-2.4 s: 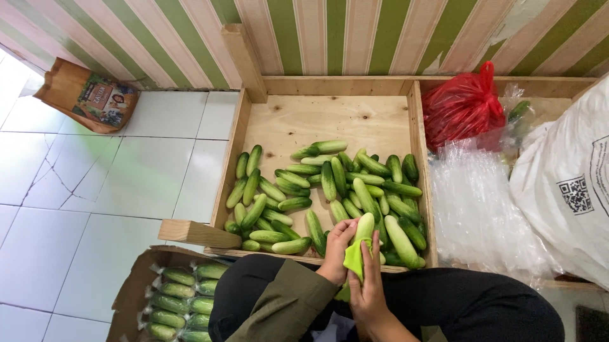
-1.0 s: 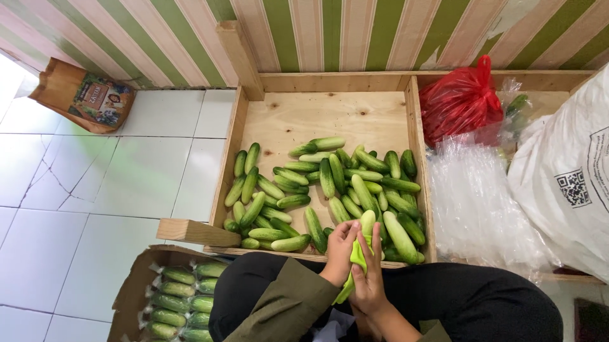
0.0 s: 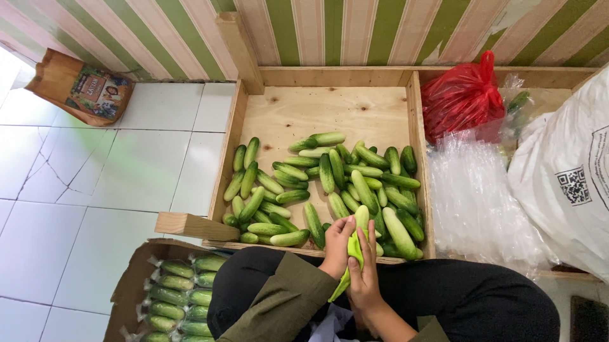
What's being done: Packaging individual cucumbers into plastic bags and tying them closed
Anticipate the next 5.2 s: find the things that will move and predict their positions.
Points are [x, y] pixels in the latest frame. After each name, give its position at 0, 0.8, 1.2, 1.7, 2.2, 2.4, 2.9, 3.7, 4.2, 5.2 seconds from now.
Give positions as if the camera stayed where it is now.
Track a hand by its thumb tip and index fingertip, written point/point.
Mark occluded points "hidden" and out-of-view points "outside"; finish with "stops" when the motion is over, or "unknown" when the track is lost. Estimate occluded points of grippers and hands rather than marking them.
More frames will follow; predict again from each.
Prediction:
pale green cucumber with a dark end: [361, 229] [375, 237] [376, 241] [375, 245] [374, 248] [376, 251] [367, 228] [371, 233] [366, 243] [422, 266]
lime green cloth: [352, 256] [363, 258] [362, 258] [370, 252] [373, 246] [385, 245] [358, 246] [363, 246] [384, 236] [382, 238]
left hand: [353, 218]/[358, 220] [372, 225]/[378, 233] [376, 230]/[371, 233] [367, 233]/[374, 240] [374, 230]/[371, 238] [383, 238]/[374, 250] [357, 216]/[366, 214] [361, 218]/[371, 224] [362, 227]/[365, 233] [442, 242]/[445, 232]
right hand: [353, 259]/[359, 229] [370, 251]/[376, 227] [368, 262]/[386, 235] [378, 247]/[392, 223] [379, 241]/[393, 217] [394, 231]/[391, 228] [362, 251]/[366, 227] [365, 252]/[383, 226] [384, 226]/[397, 212] [409, 264]/[408, 261]

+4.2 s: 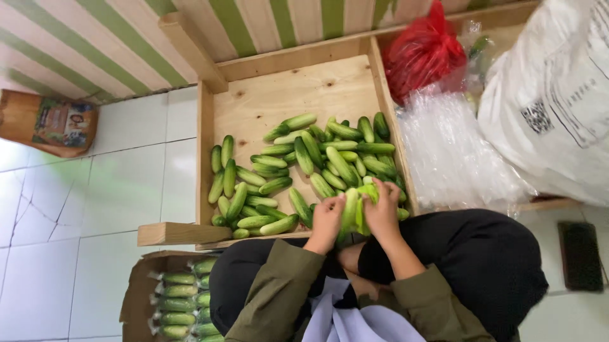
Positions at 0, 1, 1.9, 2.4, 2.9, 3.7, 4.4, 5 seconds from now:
pale green cucumber with a dark end: [348, 214] [398, 223] [392, 219] [434, 204] [401, 211] [397, 203] [391, 215] [328, 212]
clear plastic bag: hidden hidden hidden [399, 161] [368, 176] [340, 190] [352, 204] [330, 238]
left hand: [342, 199]/[346, 204] [424, 199]/[426, 188] [424, 191]/[431, 172] [383, 198]/[395, 191] [343, 191]/[336, 177] [342, 196]/[333, 191] [349, 211]/[341, 199] [349, 227]/[341, 212]
right hand: [364, 195]/[374, 178] [385, 224]/[385, 221] [380, 220]/[380, 219] [418, 195]/[433, 191] [379, 213]/[396, 195] [385, 216]/[403, 185] [388, 219]/[404, 206] [321, 232]/[336, 179]

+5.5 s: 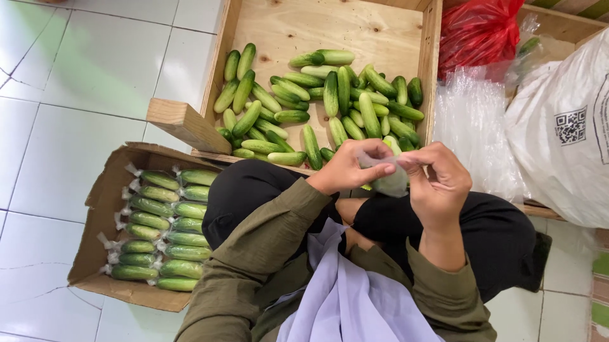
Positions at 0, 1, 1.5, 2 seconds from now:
pale green cucumber with a dark end: [388, 181] [362, 144] [346, 139] [361, 141]
clear plastic bag: [388, 177] [350, 102] [330, 98] [356, 103]
left hand: [394, 170]/[394, 160] [384, 144]/[385, 130] [361, 121]/[364, 115] [379, 138]/[379, 131]
right hand: [397, 154]/[402, 159] [377, 161]/[373, 153] [393, 154]/[386, 153] [403, 151]/[398, 142]

